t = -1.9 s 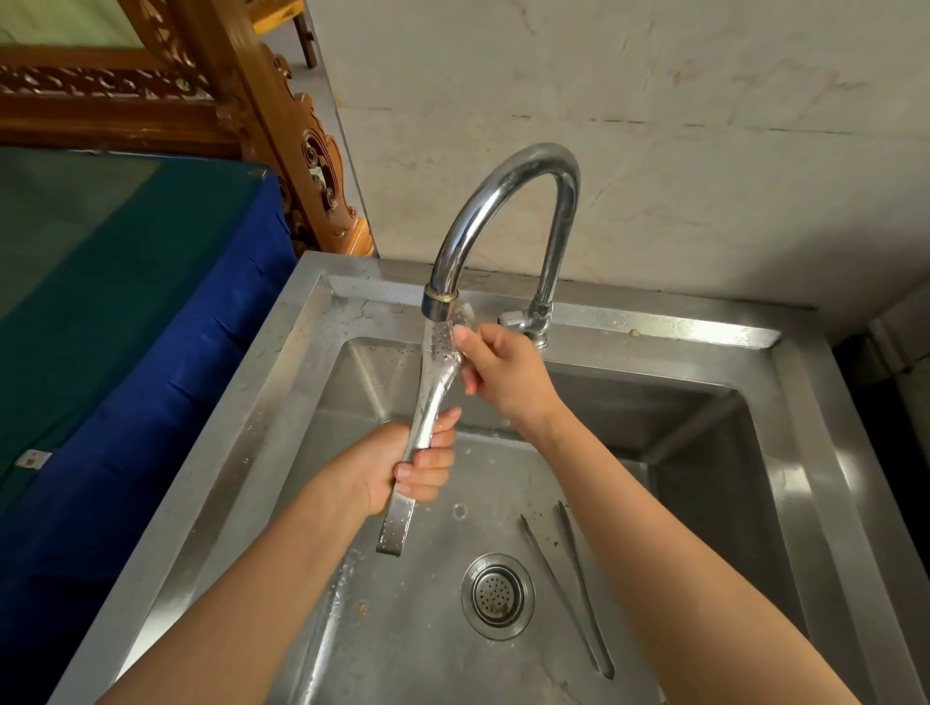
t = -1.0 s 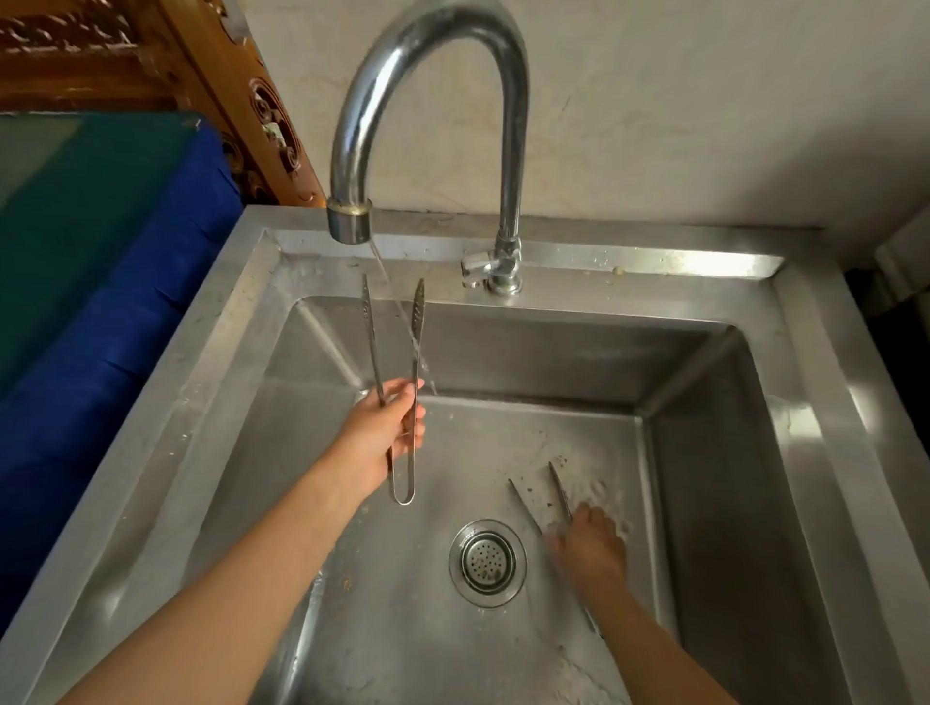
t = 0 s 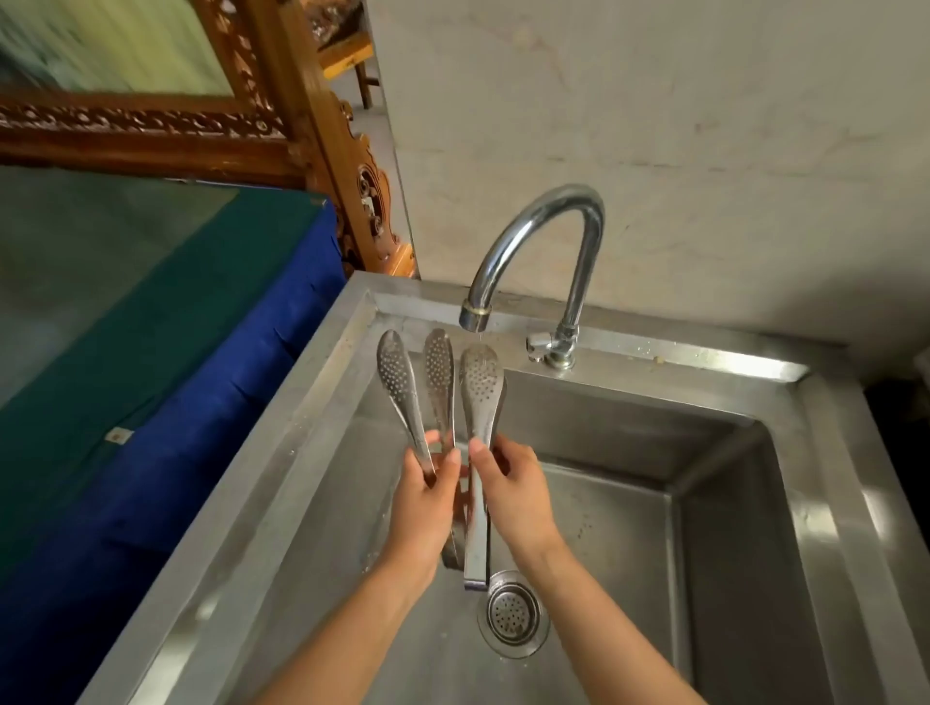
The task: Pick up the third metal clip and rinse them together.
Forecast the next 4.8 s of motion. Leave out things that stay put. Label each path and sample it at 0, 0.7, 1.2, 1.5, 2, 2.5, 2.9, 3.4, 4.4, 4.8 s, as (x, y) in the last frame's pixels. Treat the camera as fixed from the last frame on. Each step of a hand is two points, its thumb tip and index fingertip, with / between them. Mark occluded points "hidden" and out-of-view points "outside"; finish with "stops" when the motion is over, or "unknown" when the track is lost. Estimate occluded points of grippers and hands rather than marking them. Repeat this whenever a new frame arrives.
perforated metal tongs: (432, 443) (456, 465) (437, 463) (430, 432) (428, 432) (408, 457) (416, 468) (424, 472) (441, 439) (437, 411)
perforated metal tongs: (480, 465) (492, 470) (467, 452) (460, 420) (451, 428) (420, 443) (432, 451) (444, 463) (467, 444) (472, 405)
left hand: (455, 447)/(448, 433) (497, 467)/(495, 445) (473, 470)/(476, 456) (466, 433)/(475, 423) (457, 446)/(460, 438) (423, 470)/(406, 489) (433, 482)/(419, 494) (446, 495)/(444, 492) (472, 451)/(473, 442) (473, 410)/(475, 399)
right hand: (471, 440)/(476, 473) (482, 441)/(473, 457) (483, 366)/(481, 383) (459, 373)/(461, 396) (506, 335)/(493, 325) (488, 360)/(464, 370) (514, 377)/(485, 389) (480, 377)/(481, 386) (510, 355)/(497, 364) (505, 372)/(495, 362)

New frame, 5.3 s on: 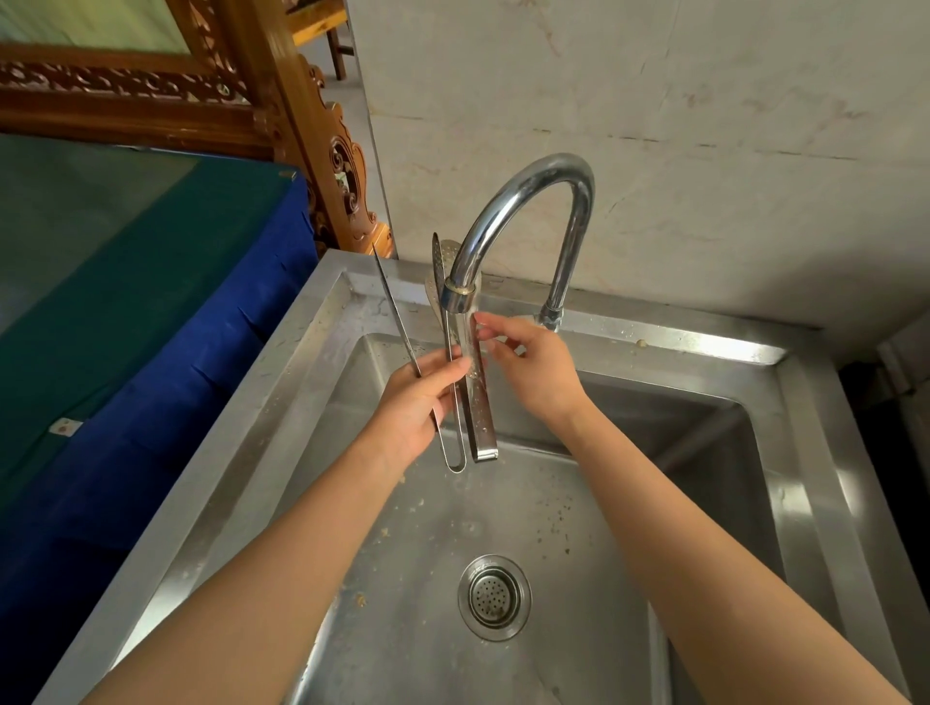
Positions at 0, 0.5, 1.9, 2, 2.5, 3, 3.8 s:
perforated metal tongs: (432, 360) (422, 329) (466, 407) (468, 406) (467, 417) (449, 452) (416, 445)
perforated metal tongs: (471, 356) (459, 332) (440, 415) (442, 414) (448, 408) (433, 445) (406, 437)
left hand: (471, 365)/(470, 349) (462, 338)/(461, 322) (475, 385)/(477, 409) (490, 391)/(480, 403) (483, 399)/(484, 391) (468, 438)/(469, 426) (439, 429)/(435, 433)
right hand: (495, 339)/(476, 314) (480, 375)/(474, 368) (500, 482)/(502, 420) (503, 492)/(508, 419) (499, 423)/(507, 383) (441, 352)/(478, 301) (534, 335)/(530, 322)

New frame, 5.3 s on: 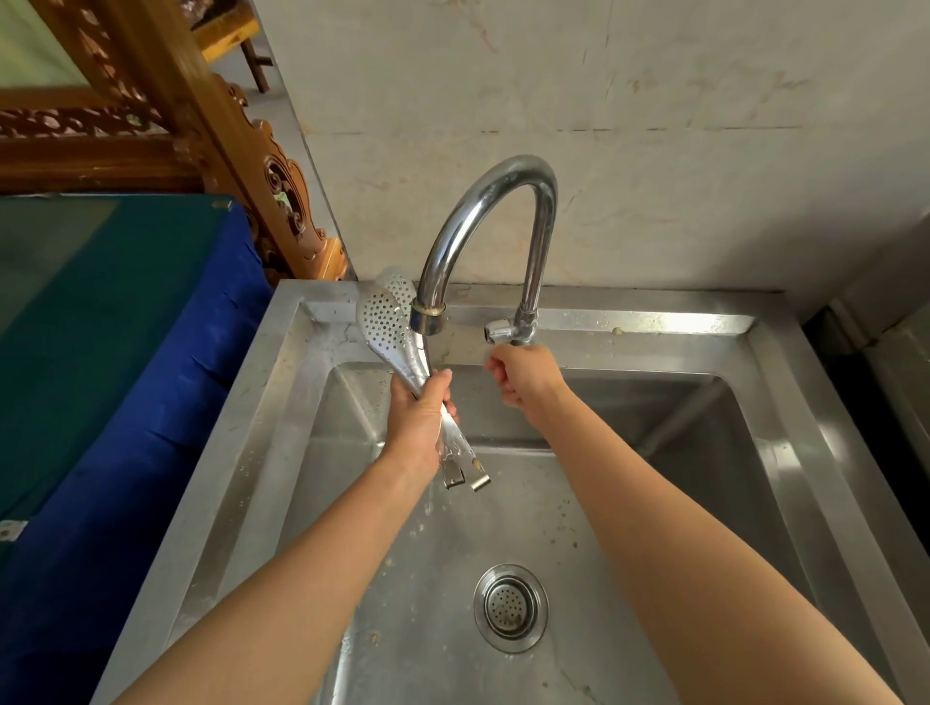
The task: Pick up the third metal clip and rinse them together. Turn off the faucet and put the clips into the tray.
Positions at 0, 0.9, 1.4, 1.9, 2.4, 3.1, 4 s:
perforated metal tongs: (427, 387) (415, 386) (398, 358) (421, 462) (585, 451) outside outside
perforated metal tongs: (420, 387) (408, 387) (391, 358) (415, 459) (579, 453) outside outside
chrome faucet handle: (498, 334) (495, 333) (495, 333) (500, 337) (521, 340) (552, 345) (552, 345)
left hand: (447, 370)/(430, 377) (433, 373)/(418, 372) (417, 348)/(404, 343) (439, 443)/(434, 444) (611, 431)/(610, 461) outside outside
right hand: (496, 358)/(490, 369) (494, 345)/(493, 348) (495, 349)/(490, 357) (495, 360)/(493, 380) (626, 507)/(601, 492) outside outside

